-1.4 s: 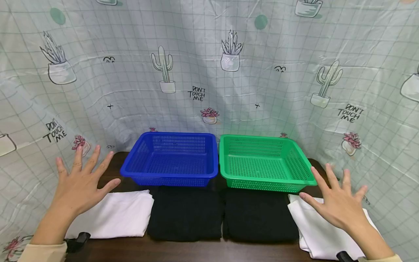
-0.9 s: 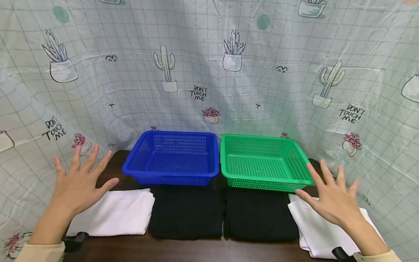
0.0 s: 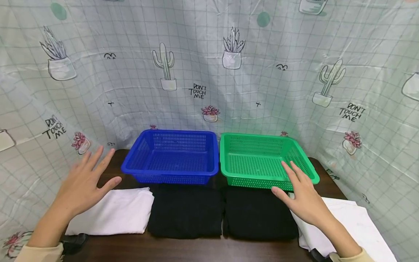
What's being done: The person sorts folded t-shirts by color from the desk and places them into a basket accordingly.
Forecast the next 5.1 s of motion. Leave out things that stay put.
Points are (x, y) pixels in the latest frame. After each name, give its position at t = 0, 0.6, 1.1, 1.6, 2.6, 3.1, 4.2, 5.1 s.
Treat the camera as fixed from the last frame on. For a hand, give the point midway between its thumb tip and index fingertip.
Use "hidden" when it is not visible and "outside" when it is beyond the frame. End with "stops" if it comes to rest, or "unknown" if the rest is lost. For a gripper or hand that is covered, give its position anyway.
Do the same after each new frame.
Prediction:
folded black t-shirt: (187, 212) (187, 212) (187, 212) (187, 212) (185, 213) (183, 212) (173, 149) (172, 156)
left hand: (121, 162) (131, 166) (144, 175) (159, 188) (171, 200) (170, 199) (157, 138) (161, 147)
right hand: (278, 173) (262, 172) (242, 181) (228, 188) (213, 200) (206, 201) (199, 143) (192, 151)

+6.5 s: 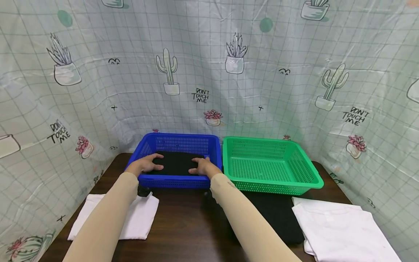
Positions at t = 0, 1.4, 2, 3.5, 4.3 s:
folded black t-shirt: (268, 216) (268, 216) (268, 216) (261, 220) (240, 205)
left hand: (166, 161) (190, 165) (227, 198) (240, 207) (219, 189)
right hand: (193, 164) (235, 169) (285, 196) (275, 211) (261, 196)

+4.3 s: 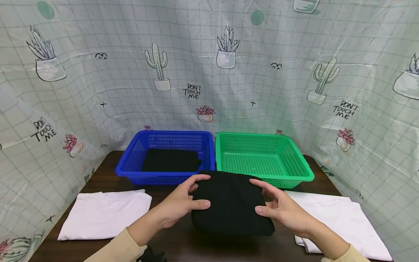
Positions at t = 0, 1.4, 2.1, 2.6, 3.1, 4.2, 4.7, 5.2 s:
folded black t-shirt: (232, 204) (168, 152) (167, 158) (167, 159) (167, 159) (171, 159) stops
left hand: (212, 186) (156, 141) (156, 149) (157, 152) (158, 154) (156, 152) (127, 156) (98, 192)
right hand: (253, 191) (187, 145) (185, 152) (184, 156) (183, 156) (186, 154) (183, 160) (158, 194)

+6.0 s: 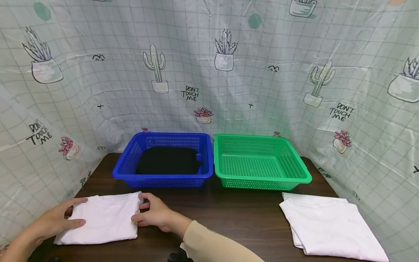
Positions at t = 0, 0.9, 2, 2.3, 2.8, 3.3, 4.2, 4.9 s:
folded white t-shirt: (102, 218) (104, 218) (200, 190) (237, 167) (261, 157) (262, 159) (259, 166) (256, 167)
left hand: (91, 207) (93, 204) (176, 172) (212, 153) (240, 145) (244, 148) (243, 158) (242, 165)
right hand: (138, 205) (132, 206) (221, 175) (257, 157) (280, 149) (280, 153) (273, 160) (270, 164)

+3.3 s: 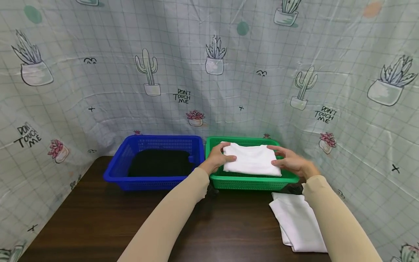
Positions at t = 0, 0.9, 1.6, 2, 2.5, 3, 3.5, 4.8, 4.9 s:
folded white t-shirt: (251, 159) (249, 166) stops
folded white t-shirt: (306, 223) (306, 223) (306, 223) (306, 223) (306, 223) (306, 223) (306, 223) (316, 223) (317, 224)
left hand: (235, 150) (234, 160) (233, 166) (233, 165) (234, 166) (237, 160) (260, 171) (290, 217) (291, 218)
right hand: (269, 154) (264, 161) (260, 165) (259, 167) (258, 167) (267, 160) (300, 166) (333, 213) (333, 214)

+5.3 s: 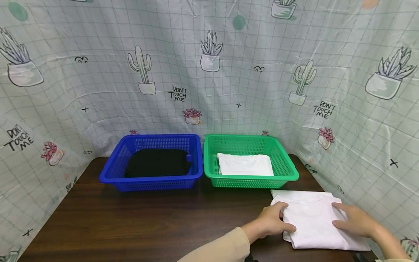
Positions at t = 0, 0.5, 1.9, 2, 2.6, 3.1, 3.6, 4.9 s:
folded white t-shirt: (316, 221) (314, 219) (313, 219) (314, 216) (297, 185) (260, 154) (251, 158) (244, 162)
left hand: (292, 216) (292, 213) (292, 210) (293, 208) (274, 175) (242, 147) (234, 153) (231, 161)
right hand: (332, 210) (327, 208) (324, 203) (325, 201) (314, 170) (278, 144) (266, 150) (257, 160)

